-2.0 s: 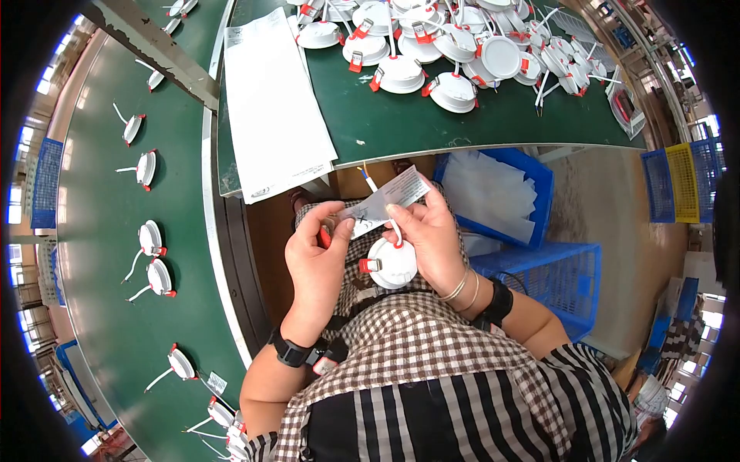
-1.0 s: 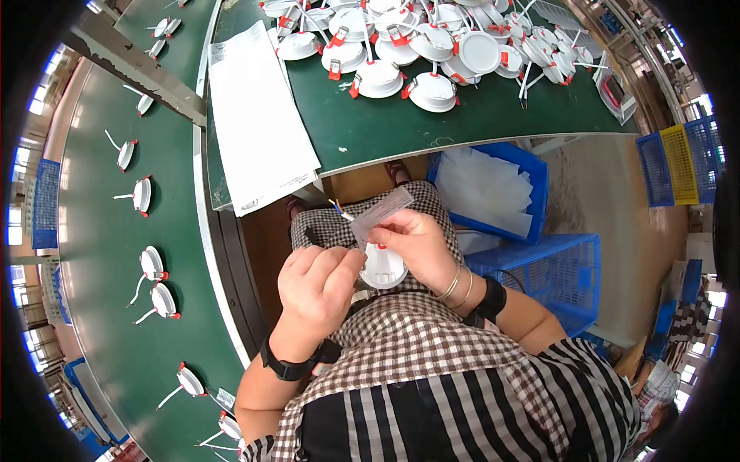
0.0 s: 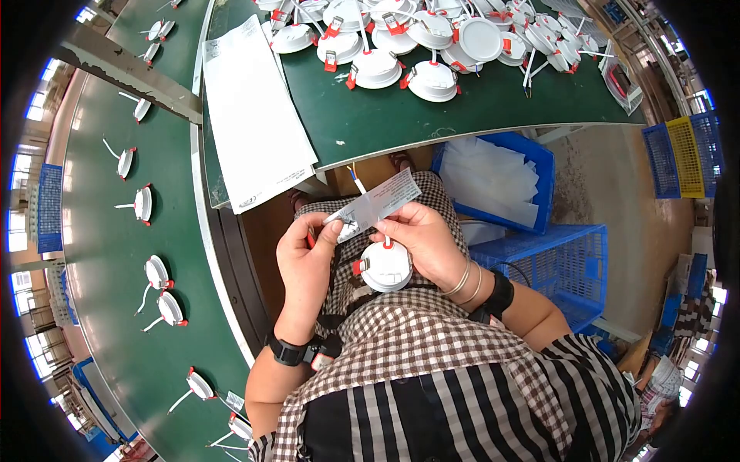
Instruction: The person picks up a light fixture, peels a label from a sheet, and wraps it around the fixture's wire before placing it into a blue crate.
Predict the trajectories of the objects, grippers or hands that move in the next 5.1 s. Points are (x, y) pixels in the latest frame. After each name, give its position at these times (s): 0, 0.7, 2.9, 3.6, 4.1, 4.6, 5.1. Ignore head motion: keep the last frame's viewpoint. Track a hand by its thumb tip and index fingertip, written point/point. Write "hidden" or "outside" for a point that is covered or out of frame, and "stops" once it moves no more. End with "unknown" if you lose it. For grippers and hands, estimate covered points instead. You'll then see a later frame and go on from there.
white round light fixture: (386, 266) (380, 261) (373, 254) (373, 252) (375, 252) (371, 243) (341, 225)
silver printed label: (373, 206) (338, 209) (299, 171) (309, 164) (309, 163) (305, 156) (239, 156)
small red-handled tool: (311, 240) (311, 231) (302, 215) (319, 227) (329, 235) (328, 231) (288, 219)
left hand: (338, 222)/(334, 223) (334, 217)/(328, 215) (326, 205)/(283, 164) (330, 195)/(328, 198) (357, 240)/(344, 213) (353, 241)/(336, 202) (305, 220)/(295, 192)
right hand: (379, 222)/(371, 215) (382, 199)/(377, 188) (361, 195)/(351, 195) (365, 188)/(353, 191) (361, 188)/(354, 190) (354, 151)/(346, 155) (345, 163)/(332, 168)

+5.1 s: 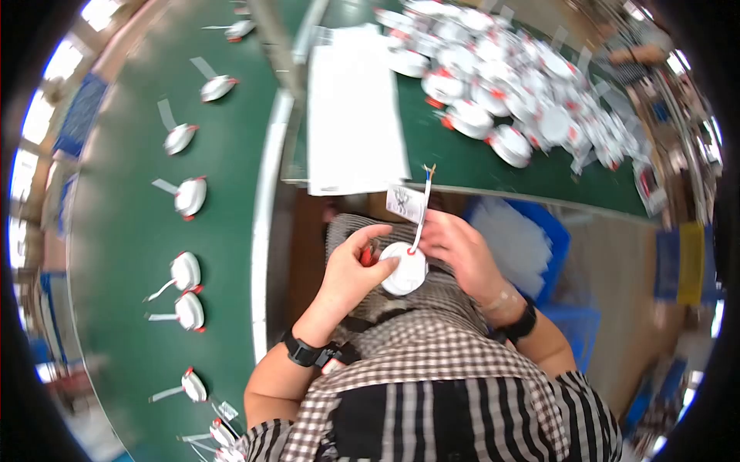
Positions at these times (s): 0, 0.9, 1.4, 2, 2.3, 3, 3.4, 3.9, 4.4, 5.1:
white round light fixture: (402, 268) (112, 281) stops
white round light fixture: (190, 311) (190, 311) (190, 311) (190, 311) (190, 311) (190, 311) (215, 342) (444, 146) (455, 139) (458, 134)
silver printed label: (405, 203) hidden hidden hidden hidden hidden hidden (116, 304) stops
blank white backing sheet: (355, 113) (355, 113) (369, 108) (524, 249) hidden hidden hidden hidden hidden hidden
small red-handled tool: (367, 254) (290, 195) (302, 186) hidden hidden hidden hidden hidden (371, 173) (402, 225)
left hand: (386, 260)/(379, 229) (285, 199)/(299, 197) (322, 179)/(318, 169) (304, 174)/(295, 164) (287, 224)/(279, 212) (179, 338)/(184, 340) (185, 337)/(189, 342) (431, 105)/(425, 114) (369, 173)/(368, 137) (395, 218)/(400, 196)
right hand: (445, 221)/(424, 218) (363, 169)/(361, 135) (387, 186)/(378, 166) (523, 270)/(521, 269) (540, 240)/(538, 238) (469, 235)/(464, 223) (421, 264)/(404, 242) (475, 143)/(480, 109) (442, 163)/(439, 133) (351, 43)/(353, 36)

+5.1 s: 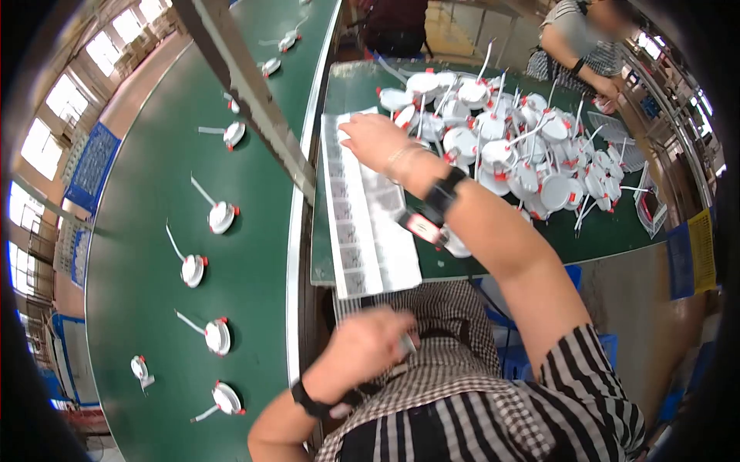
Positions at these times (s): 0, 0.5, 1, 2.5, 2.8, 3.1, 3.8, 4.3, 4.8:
silver printed label: hidden hidden hidden hidden hidden (372, 177) (405, 333) (431, 339) (436, 342)
sheet of printed labels: (370, 206) (360, 209) (368, 211) (374, 226) stops
small red-handled tool: (407, 343) hidden hidden (328, 186) (328, 211) (330, 244) (339, 356) (358, 340) (378, 383)
left hand: (402, 336)/(405, 318) (398, 310)/(395, 296) (378, 318)/(379, 315) (328, 186)/(319, 190) (335, 186)/(321, 193) (343, 178)/(331, 182) (356, 344)/(340, 349) (385, 344)/(370, 318) (386, 370)/(392, 369)
right hand: (347, 148)/(349, 137) (333, 132)/(346, 121) (341, 176)/(347, 156) (345, 225)/(345, 191) (348, 225)/(346, 212) (352, 230)/(347, 224) (427, 308)/(412, 294) (444, 338)/(454, 334) (472, 213)/(474, 209)

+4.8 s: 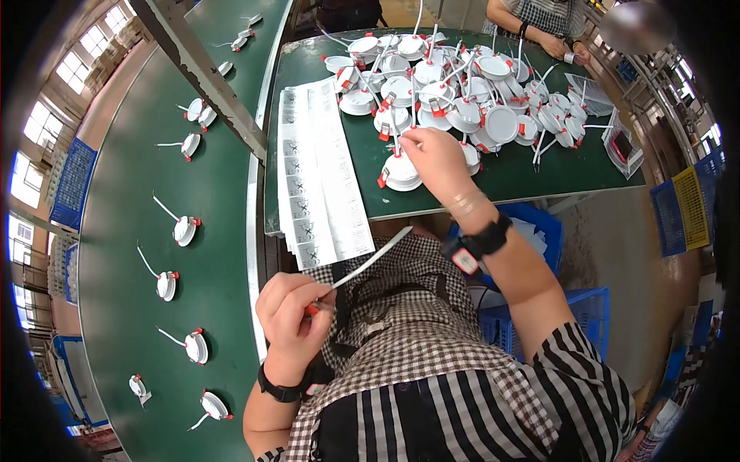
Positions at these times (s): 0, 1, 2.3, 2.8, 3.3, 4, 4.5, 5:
white round light fixture: (402, 171) (410, 312) (404, 309) (401, 307) (402, 306) (397, 301) stops
silver printed label: (370, 261) (400, 281) (385, 266) (386, 263) (373, 267) (377, 264) (372, 264) (370, 263)
small red-handled tool: (313, 308) (345, 296) hidden (341, 281) (344, 277) (340, 275) stops
left hand: (323, 297)/(322, 289) (365, 292)/(362, 294) unknown
right hand: (402, 139)/(407, 138) (400, 285)/(388, 272) (396, 277)/(386, 277) (397, 263)/(387, 272) (397, 266)/(393, 251) (379, 271)/(375, 261) (380, 266)/(373, 262) (380, 265)/(373, 266)

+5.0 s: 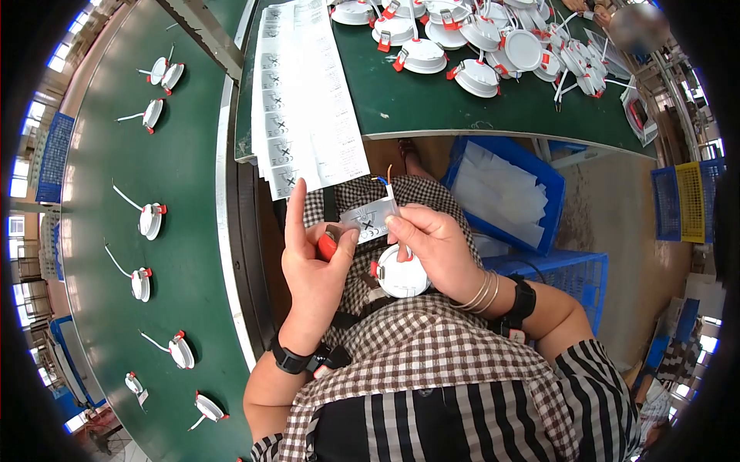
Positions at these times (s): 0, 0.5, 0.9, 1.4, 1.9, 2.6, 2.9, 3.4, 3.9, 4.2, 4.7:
white round light fixture: (402, 271) (405, 266) (404, 266) (402, 263) (370, 228) (120, 144) stops
silver printed label: (369, 219) (378, 205) (377, 205) (379, 202) (368, 161) (121, 178) stops
silver printed label: hidden hidden hidden hidden hidden hidden hidden hidden (283, 36) (358, 112) (289, 153)
sheet of printed labels: (305, 98) (305, 98) (305, 98) (305, 98) (305, 98) (305, 98) (305, 98) (305, 98) (306, 46) (302, 64) (308, 79)
small red-handled tool: (327, 245) (306, 231) (335, 219) (366, 261) (306, 239) (243, 122) (257, 58) (262, 51) hidden hidden hidden
left hand: (350, 234)/(296, 185) (329, 218)/(314, 193) (361, 212)/(361, 215) (398, 270)/(386, 242) (328, 241)/(320, 217) (236, 125)/(243, 123) (252, 60)/(247, 64) (260, 51)/(251, 57) (276, 51)/(262, 52) (322, 141)/(298, 129) (262, 165)/(238, 167)
right hand: (390, 224)/(379, 225) (400, 208)/(388, 223) (401, 208)/(389, 220) (401, 208)/(391, 220) (416, 133)/(388, 126) (312, 92)/(305, 80) (284, 65)/(278, 44) (285, 71)/(281, 44) (285, 26)/(291, 32) (284, 28)/(292, 34) (316, 151)/(323, 137)

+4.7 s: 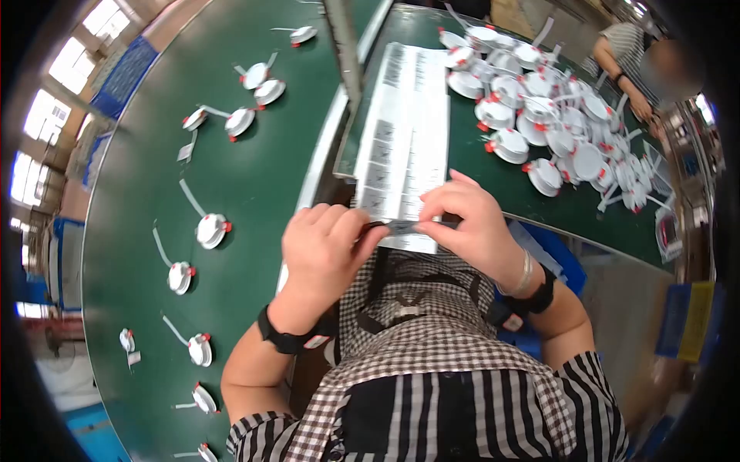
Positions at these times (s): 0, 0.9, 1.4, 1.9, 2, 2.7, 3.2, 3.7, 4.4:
white round light fixture: (210, 230) (210, 230) (231, 277) (435, 320) (442, 321) (448, 313) (444, 308) (445, 304) (442, 295)
silver printed label: (401, 226) (291, 319) (249, 352) (446, 288) (462, 278) (460, 264) (458, 260) (456, 255) (437, 245)
small red-handled tool: hidden (227, 380) (232, 386) (385, 293) (410, 284) (414, 270) (410, 264) (412, 265) (404, 260)
left hand: (374, 226)/(356, 223) (230, 362)/(219, 367) (237, 368)/(227, 373) (405, 296)/(400, 297) (429, 287)/(422, 292) (432, 269)/(425, 276) (428, 263)/(421, 270) (431, 264)/(426, 266) (422, 258)/(417, 244)
right hand: (423, 232)/(432, 222) (195, 222)/(205, 199) (200, 253)/(201, 253) (440, 292)/(433, 279) (449, 292)/(442, 281) (464, 281)/(455, 271) (465, 269)/(450, 270) (468, 256)/(459, 256) (460, 254)/(452, 244)

